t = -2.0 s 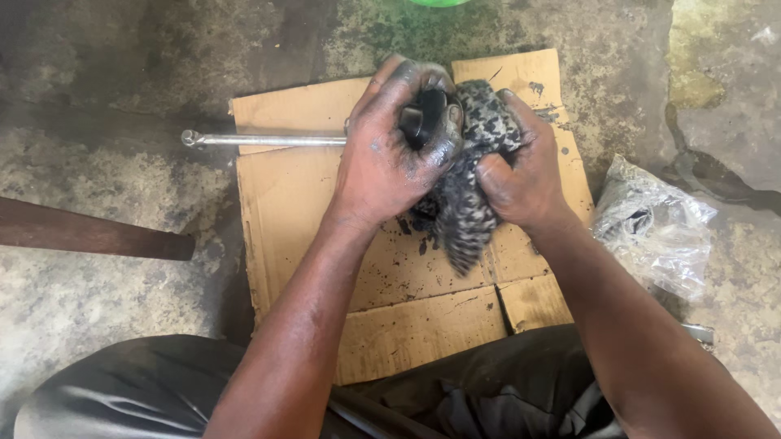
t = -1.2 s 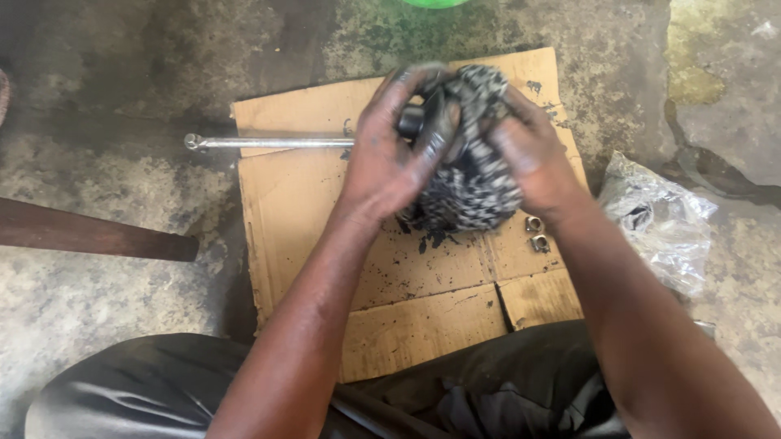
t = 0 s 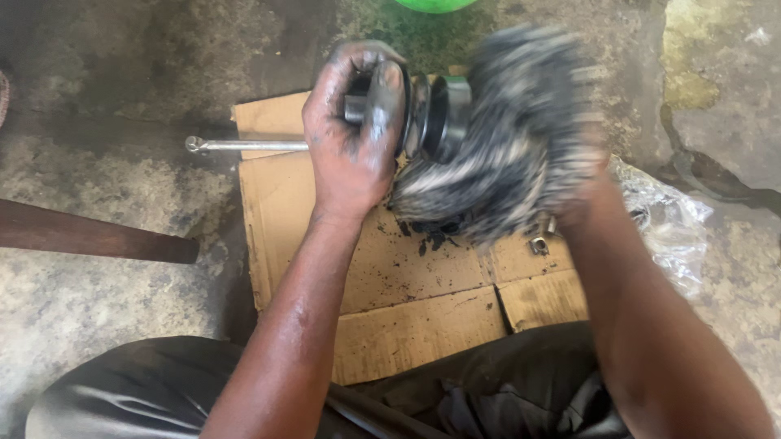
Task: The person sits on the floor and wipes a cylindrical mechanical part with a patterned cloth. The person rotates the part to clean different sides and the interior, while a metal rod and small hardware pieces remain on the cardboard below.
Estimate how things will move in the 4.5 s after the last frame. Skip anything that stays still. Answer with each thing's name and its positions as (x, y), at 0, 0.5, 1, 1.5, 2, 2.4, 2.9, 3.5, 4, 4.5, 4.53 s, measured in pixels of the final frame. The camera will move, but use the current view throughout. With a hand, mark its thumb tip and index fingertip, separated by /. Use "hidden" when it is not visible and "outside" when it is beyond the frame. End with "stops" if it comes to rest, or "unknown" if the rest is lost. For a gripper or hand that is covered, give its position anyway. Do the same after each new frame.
black ribbed rubber boot: (415, 116) (423, 125) (422, 138) (472, 166) (513, 199) (445, 131) (542, 68) (515, 86) (468, 129) (500, 126) (500, 126)
black and white houndstooth cloth: (506, 146) (473, 133) (469, 120) (491, 210) (475, 247) (423, 206) (485, 148) (384, 138) (424, 190) (426, 140) (452, 153)
left hand: (400, 78)/(403, 77) (436, 88)/(420, 105) (397, 98)/(418, 119) (457, 129)/(463, 142) (485, 143)/(510, 151) (416, 83)/(436, 86) (453, 153)/(449, 147) (358, 97)/(377, 85) (406, 97)/(422, 110) (463, 164)/(455, 86) (466, 162)/(459, 91)
right hand: (461, 136)/(452, 138) (428, 178)/(450, 135) (441, 152)/(451, 141) (477, 143)/(473, 153) (452, 203)/(459, 172) (518, 121)/(460, 97) (618, 40)/(545, 27) (544, 56)/(526, 61) (447, 121)/(465, 109) (519, 66)/(485, 89) (514, 71)/(478, 96)

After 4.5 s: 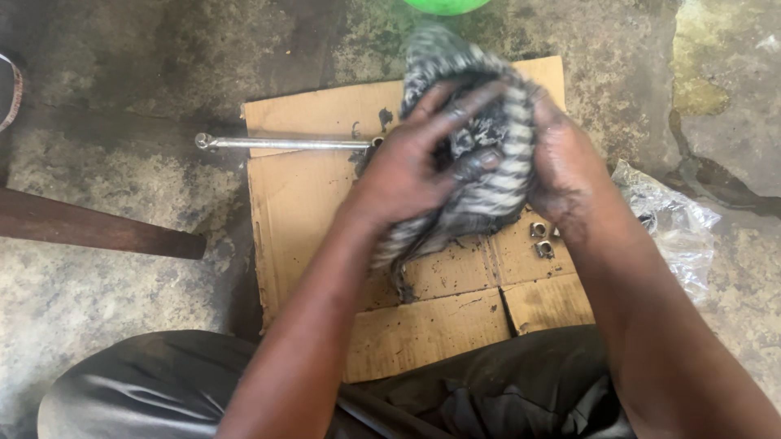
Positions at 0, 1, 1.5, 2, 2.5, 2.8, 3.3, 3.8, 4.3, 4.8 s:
black ribbed rubber boot: (515, 128) (501, 145) (487, 145) (491, 148) (521, 135) (534, 119) (508, 125) (537, 128) (526, 134) (512, 121)
black and white houndstooth cloth: (470, 152) (460, 198) (452, 207) (431, 204) (406, 194) (430, 154) (471, 147) (426, 196) (471, 172) (460, 188)
left hand: (481, 162)/(476, 92) (474, 160)/(471, 110) (446, 126)/(445, 125) (455, 116)/(460, 116) (411, 118)/(437, 128) (453, 121)/(467, 92) (465, 118)/(462, 79) (414, 110)/(441, 113) (481, 151)/(470, 85) (453, 124)/(468, 109)
right hand: (532, 73)/(494, 98) (507, 98)/(494, 111) (495, 100)/(473, 116) (468, 152)/(488, 119) (510, 164)/(536, 106) (530, 120)/(563, 78) (527, 102)/(524, 97) (538, 142)/(562, 99) (542, 100)/(530, 92) (495, 116)/(494, 120)

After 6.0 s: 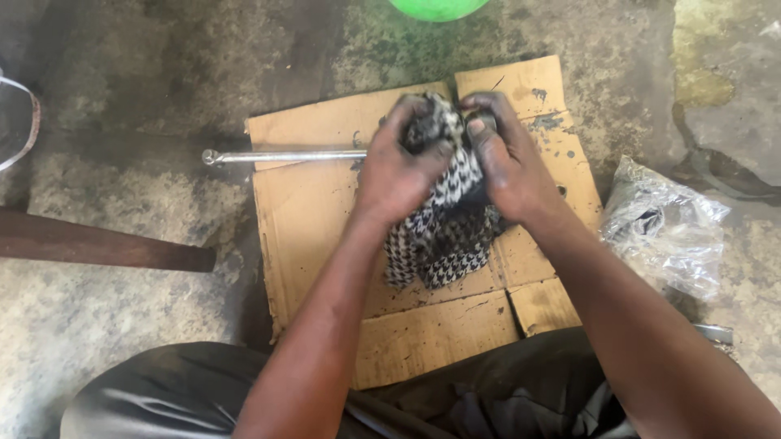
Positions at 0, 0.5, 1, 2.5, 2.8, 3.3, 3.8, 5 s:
black ribbed rubber boot: (478, 127) (481, 140) (452, 202) (401, 102) (406, 100) (395, 98) (421, 111) (424, 124)
black and white houndstooth cloth: (442, 201) (451, 202) (441, 240) (496, 155) (488, 165) (533, 171) (485, 134) (467, 148)
left hand: (444, 153)/(429, 120) (451, 129)/(457, 122) (452, 177)/(459, 150) (403, 99)/(381, 71) (413, 102)/(387, 74) (404, 98)/(375, 57) (448, 120)/(437, 96) (428, 111)/(437, 102)
right hand: (473, 117)/(464, 112) (500, 106)/(460, 124) (439, 210)/(438, 171) (553, 96)/(551, 84) (518, 196)/(535, 173) (584, 108)/(570, 103) (458, 165)/(477, 120) (437, 179)/(460, 107)

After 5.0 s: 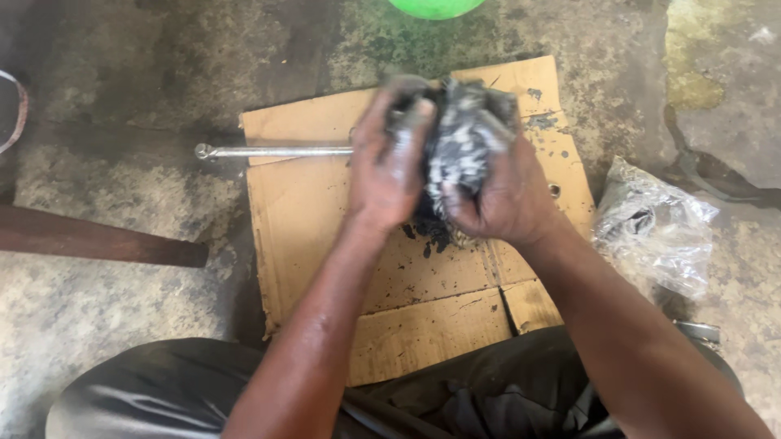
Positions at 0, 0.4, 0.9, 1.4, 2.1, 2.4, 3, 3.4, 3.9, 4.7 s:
black ribbed rubber boot: (421, 122) (467, 158) (420, 137) (425, 150) (418, 122) (434, 170) (419, 141) (423, 151) (430, 124) (454, 152)
black and white houndstooth cloth: (464, 146) (480, 231) (455, 167) (449, 179) (495, 167) (482, 176) (448, 180) (419, 211) (493, 162) (480, 184)
left hand: (425, 109)/(434, 100) (479, 164)/(468, 118) (432, 124)/(430, 99) (423, 133)/(420, 113) (402, 91)/(403, 80) (443, 136)/(441, 124) (413, 132)/(411, 119) (410, 115)/(396, 116) (426, 99)/(416, 80) (461, 171)/(459, 116)
right hand: (433, 177)/(457, 105) (498, 129)/(469, 140) (443, 172)/(456, 153) (472, 183)/(471, 173) (508, 127)/(505, 137) (474, 160)/(466, 160) (443, 198)/(445, 189) (417, 230)/(415, 218) (549, 109)/(530, 112) (477, 151)/(472, 145)

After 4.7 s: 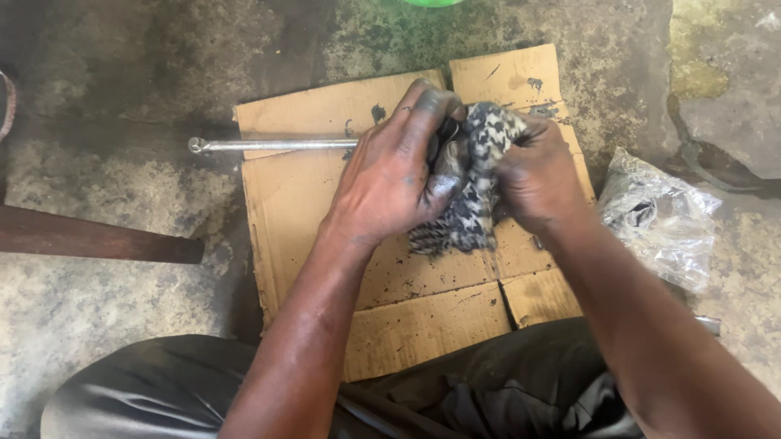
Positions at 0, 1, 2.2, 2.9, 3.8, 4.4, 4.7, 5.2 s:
black ribbed rubber boot: (449, 144) (484, 177) (503, 202) (419, 133) (517, 222) (422, 149) (438, 149) (485, 164)
black and white houndstooth cloth: (476, 177) (602, 141) (531, 225) (475, 171) (538, 191) (456, 178) (477, 172) (535, 194)
left hand: (456, 164)/(453, 107) (476, 167)/(481, 124) (512, 188)/(515, 174) (394, 107)/(410, 106) (519, 199)/(513, 169) (387, 91)/(396, 88) (405, 98)/(414, 106) (446, 132)/(458, 122)
right hand: (473, 143)/(467, 137) (554, 98)/(522, 99) (486, 152)/(479, 152) (466, 157)/(447, 122) (448, 158)/(431, 170) (451, 143)/(446, 88) (462, 130)/(452, 109) (478, 101)/(470, 108)

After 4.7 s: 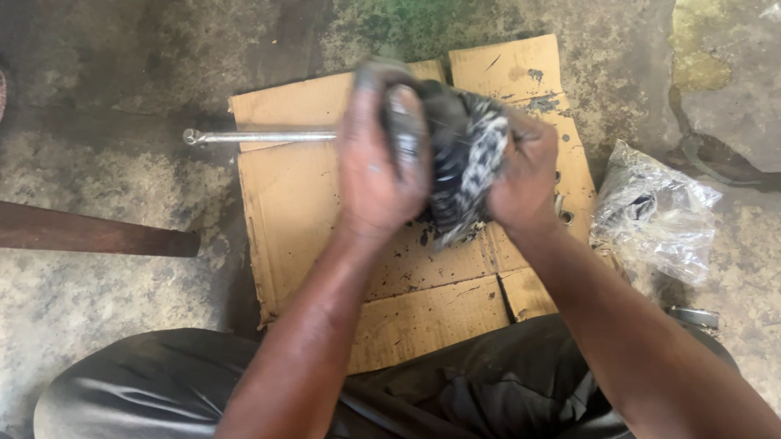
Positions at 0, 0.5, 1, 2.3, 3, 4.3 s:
black ribbed rubber boot: (439, 140) (487, 155) (445, 124) (516, 212) (415, 119) (380, 104)
black and white houndstooth cloth: (478, 165) (537, 187) (479, 160) (553, 201) (444, 168) (404, 250)
left hand: (405, 87)/(415, 95) (448, 121)/(460, 112) (434, 92)/(436, 86) (516, 184)/(518, 158) (437, 83)/(403, 104) (354, 39)/(333, 78)
right hand: (464, 121)/(453, 100) (479, 91)/(471, 99) (492, 146)/(472, 71) (480, 138)/(473, 140) (453, 158)/(446, 142) (464, 234)/(453, 212)

